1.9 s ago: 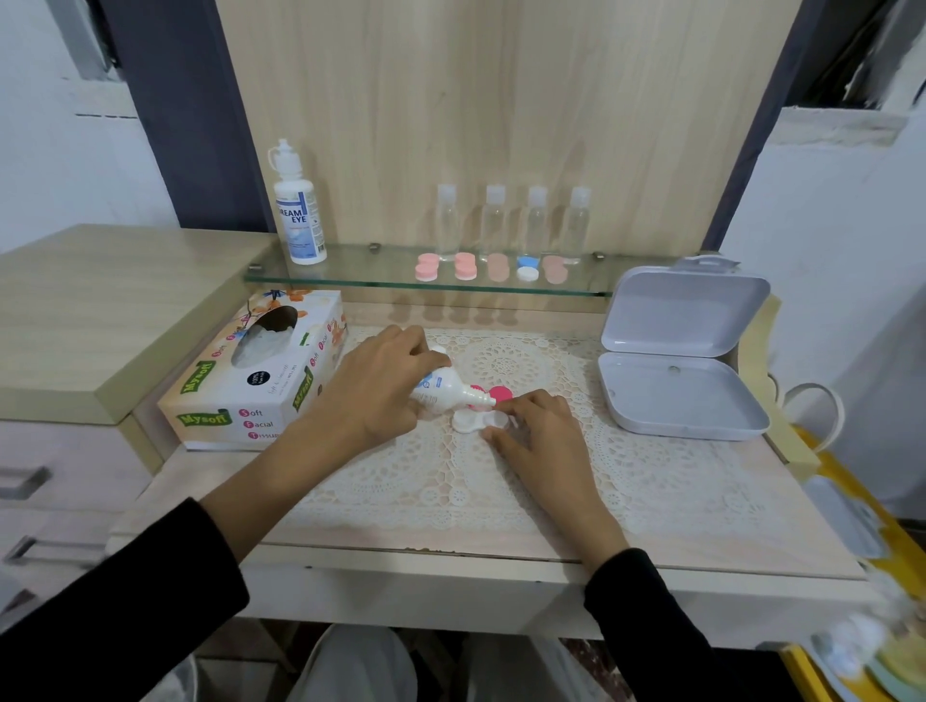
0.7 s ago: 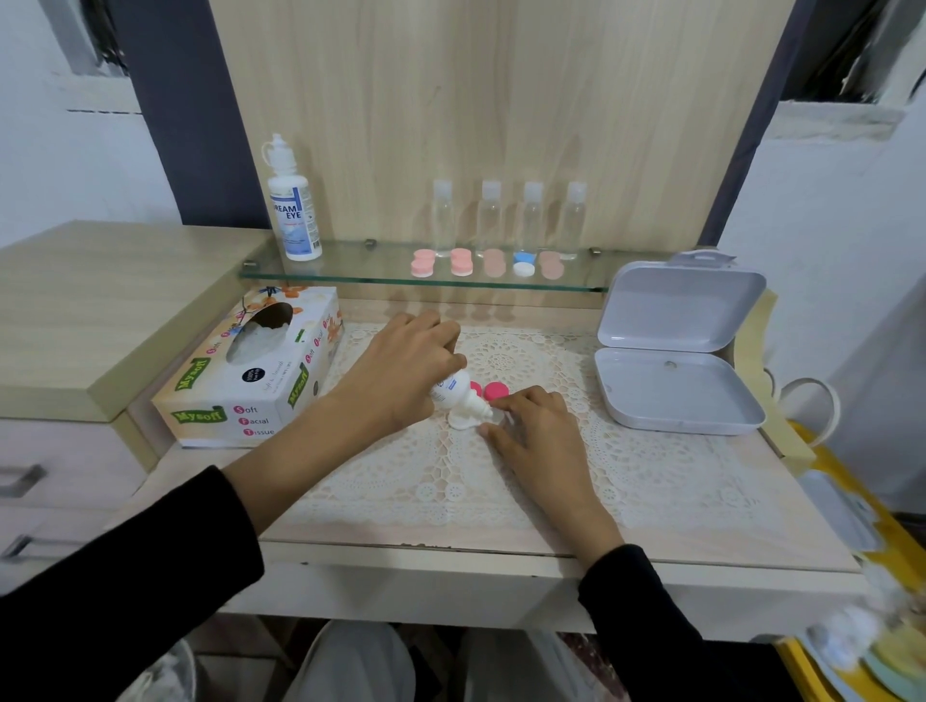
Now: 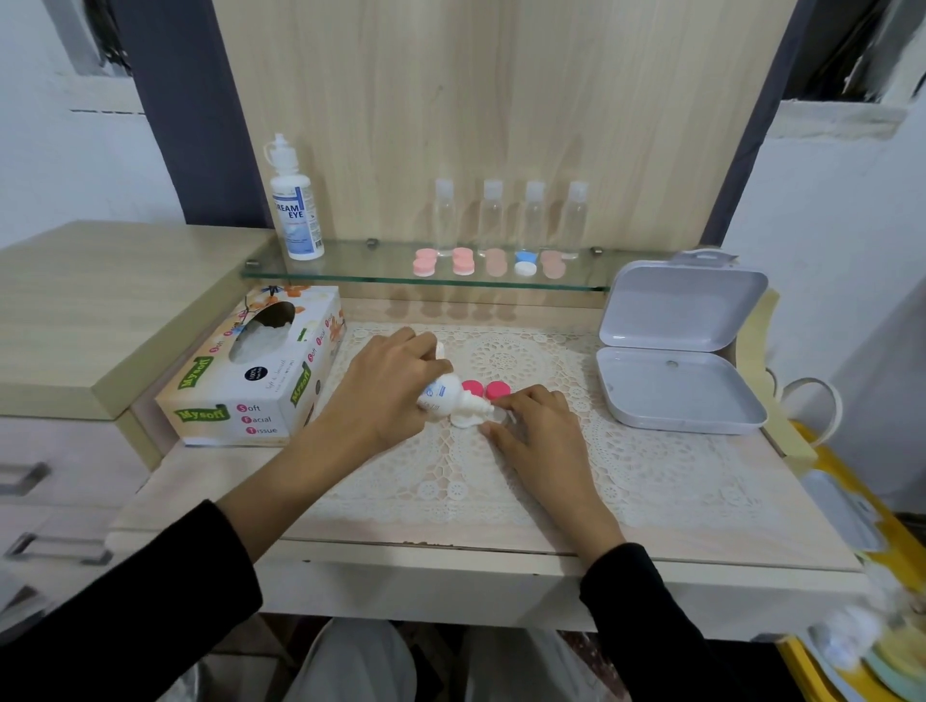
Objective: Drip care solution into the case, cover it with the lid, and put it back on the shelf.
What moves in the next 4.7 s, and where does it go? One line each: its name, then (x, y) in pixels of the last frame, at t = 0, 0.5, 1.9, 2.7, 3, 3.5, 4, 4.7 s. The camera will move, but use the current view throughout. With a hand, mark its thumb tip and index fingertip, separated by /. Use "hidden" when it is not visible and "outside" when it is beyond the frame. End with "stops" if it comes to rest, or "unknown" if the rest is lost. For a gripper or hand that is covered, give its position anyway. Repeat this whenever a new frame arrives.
small white care solution bottle: (441, 394) (382, 358) (379, 364) stops
hot pink lens case lid: (472, 388) (472, 388) (459, 395) (467, 413) stops
left hand: (426, 418)/(441, 376) (412, 375)/(377, 339) (442, 401)/(461, 389) (472, 415)/(476, 401) (469, 414)/(483, 403) (475, 414)/(475, 385) (458, 419)/(480, 399) (460, 418)/(480, 398)

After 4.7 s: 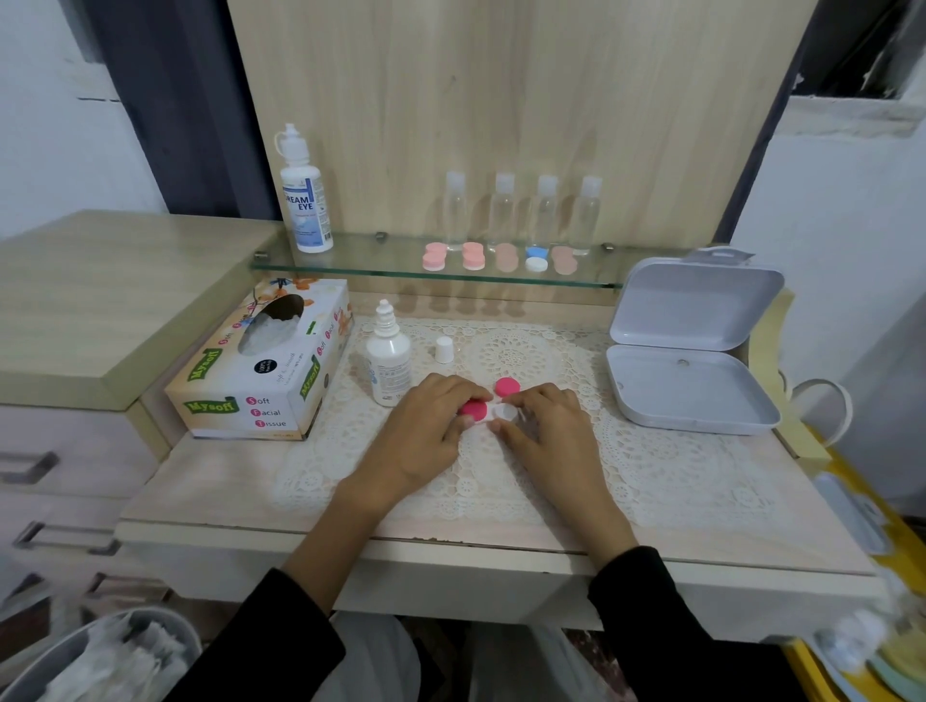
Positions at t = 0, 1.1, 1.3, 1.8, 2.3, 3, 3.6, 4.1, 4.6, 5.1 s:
hot pink lens case lid: (506, 386) (506, 386) (506, 386) (506, 386) (506, 386) (523, 397) (505, 412) stops
right hand: (494, 413)/(502, 392) (496, 413)/(501, 394) (495, 412)/(500, 394) (494, 414)/(501, 395) (492, 408)/(499, 390) (525, 402)/(516, 389) (505, 415)/(490, 399) (475, 424)/(502, 402) (483, 420)/(508, 404) (483, 425)/(507, 405)

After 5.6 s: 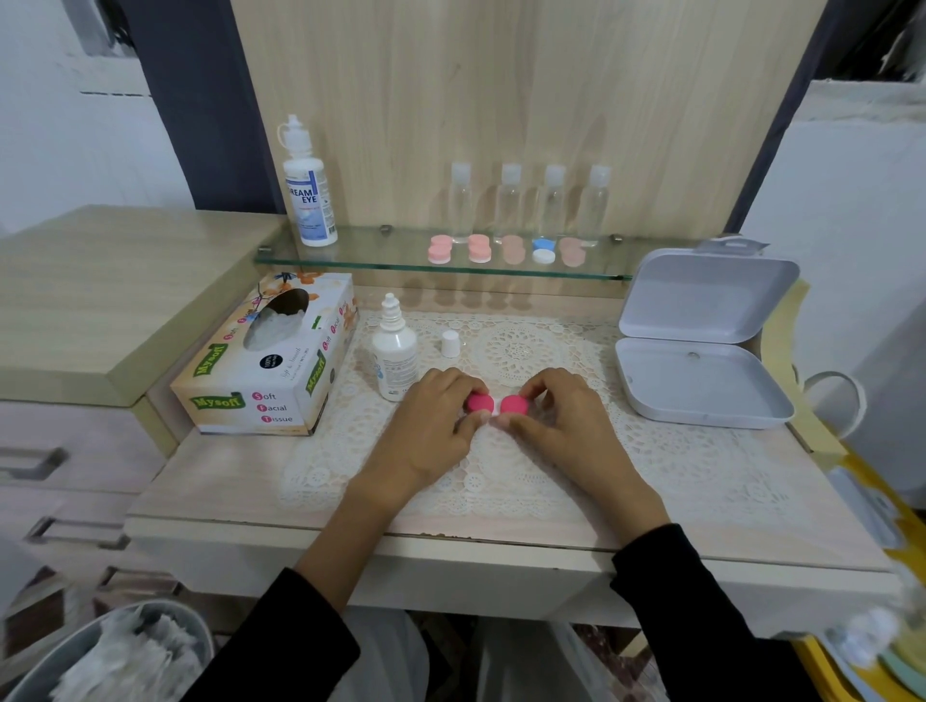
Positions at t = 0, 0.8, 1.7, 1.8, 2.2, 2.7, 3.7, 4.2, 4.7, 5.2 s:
white contact lens case base: (496, 411) (495, 412) (496, 412) (496, 412) (496, 411) (496, 412) (498, 410) (501, 406) (527, 379) (607, 240)
hot pink lens case lid: (479, 402) (479, 403) (479, 403) (479, 403) (478, 403) (478, 403) (481, 399) (490, 390) (522, 363) (603, 225)
hot pink lens case lid: (514, 405) (513, 406) (513, 406) (512, 406) (513, 406) (513, 407) (516, 405) (515, 408) (538, 384) (614, 244)
right hand: (491, 415)/(517, 396) (501, 414)/(510, 403) (505, 412)/(506, 397) (495, 414)/(514, 404) (501, 414)/(510, 400) (499, 415)/(508, 401) (504, 413)/(512, 406) (504, 418)/(512, 400) (527, 388)/(537, 383) (610, 245)/(619, 244)

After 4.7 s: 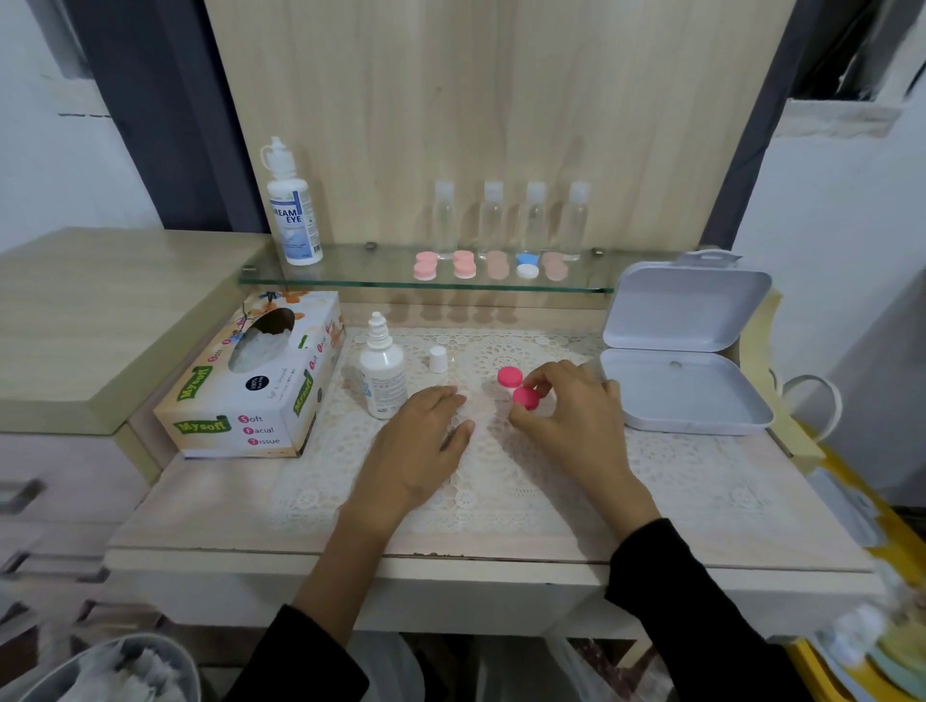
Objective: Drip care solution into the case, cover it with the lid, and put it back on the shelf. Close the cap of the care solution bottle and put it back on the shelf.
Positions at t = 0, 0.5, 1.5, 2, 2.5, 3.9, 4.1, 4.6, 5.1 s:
small white care solution bottle: (382, 371) (382, 371) (382, 371) (382, 371) (382, 371) (454, 393) stops
white contact lens case base: (515, 392) (588, 256) hidden hidden (584, 276) stops
hot pink lens case lid: (509, 376) (584, 240) (580, 259) stops
hot pink lens case lid: (525, 397) (595, 258) (587, 267) stops
small white bottle cap: (438, 359) (438, 359) (438, 359) (438, 359) (438, 359) (502, 338) (473, 321) (455, 343) (456, 340)
left hand: (469, 417)/(464, 387) (468, 419)/(463, 390) (470, 416)/(465, 386) (470, 413)/(465, 382) (445, 391)/(452, 390) (475, 422)/(459, 365) stops
right hand: (515, 401)/(525, 396) (591, 259)/(600, 257) (585, 263)/(598, 269) (570, 248)/(578, 224) (477, 380)/(467, 355) (502, 344)/(498, 322) (478, 328)/(469, 302) (461, 351)/(441, 328) (429, 359)/(451, 336)

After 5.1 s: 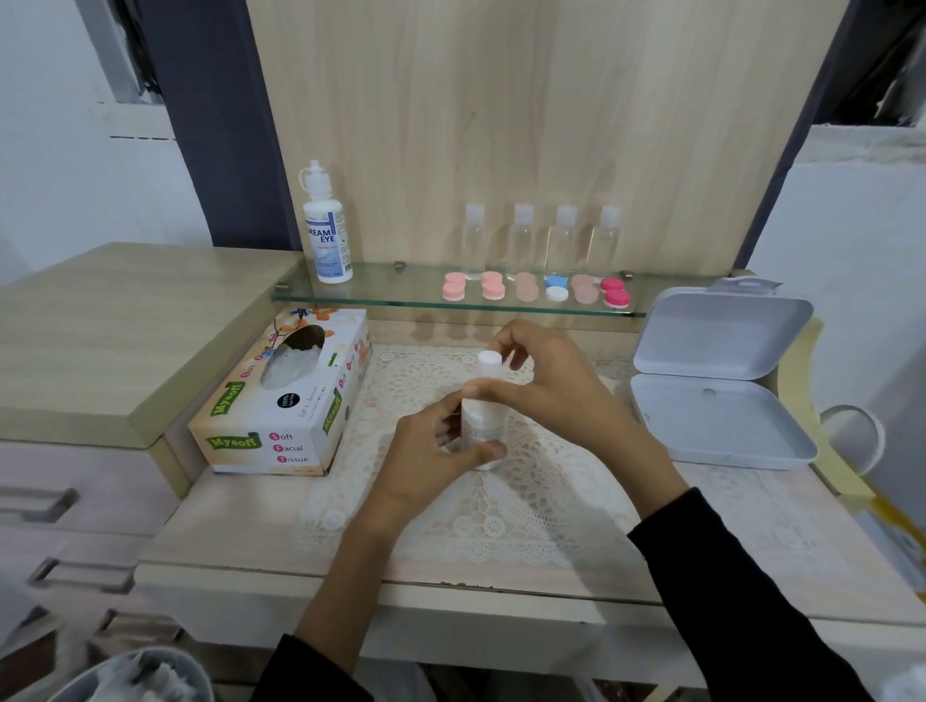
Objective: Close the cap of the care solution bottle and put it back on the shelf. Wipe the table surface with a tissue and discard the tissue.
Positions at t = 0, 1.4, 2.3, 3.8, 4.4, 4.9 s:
small white care solution bottle: (483, 418) (481, 416) (435, 336) (414, 239) stops
small white bottle cap: (489, 365) (484, 367) (439, 290) (411, 193) stops
white tissue: (292, 365) (292, 365) (292, 365) (292, 365) (292, 365) (309, 356)
left hand: (506, 448)/(491, 389) (502, 446)/(483, 382) (463, 362)/(428, 318) (414, 272)/(376, 237) (295, 350)/(308, 340) (307, 343)/(307, 349)
right hand: (460, 383)/(482, 359) (527, 426)/(527, 392) (529, 449)/(525, 421) stops

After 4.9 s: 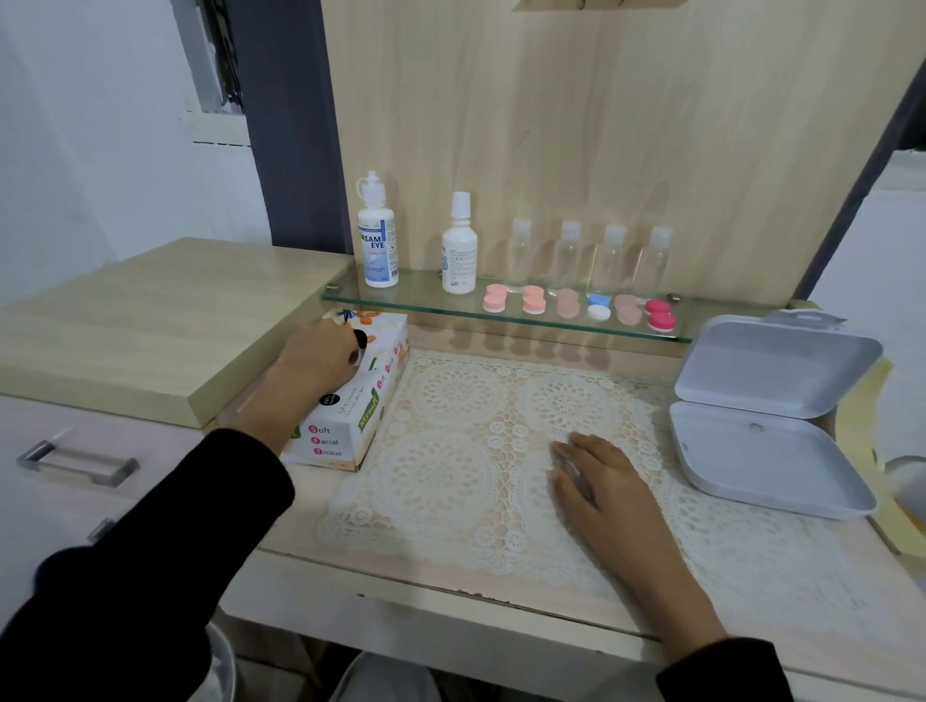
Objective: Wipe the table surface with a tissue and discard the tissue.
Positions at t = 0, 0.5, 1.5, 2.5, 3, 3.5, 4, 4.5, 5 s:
white tissue: (352, 356) (351, 349) (465, 350) (498, 455) (530, 430) (546, 444) (488, 433) (432, 422) (424, 458)
left hand: (351, 344)/(350, 349) (352, 339)/(348, 346) (458, 343)/(465, 312) (502, 475)/(480, 405) (480, 489)/(458, 414) (482, 491)/(456, 414) (466, 479)/(436, 399) (457, 506)/(415, 449) (444, 518)/(412, 454)
right hand: (556, 471)/(554, 442) (557, 469)/(553, 441) (557, 469)/(552, 447) (517, 490)/(500, 445) (545, 449)/(544, 441) (551, 471)/(555, 429) (447, 442)/(432, 422) (452, 433)/(428, 415) (447, 483)/(423, 461)

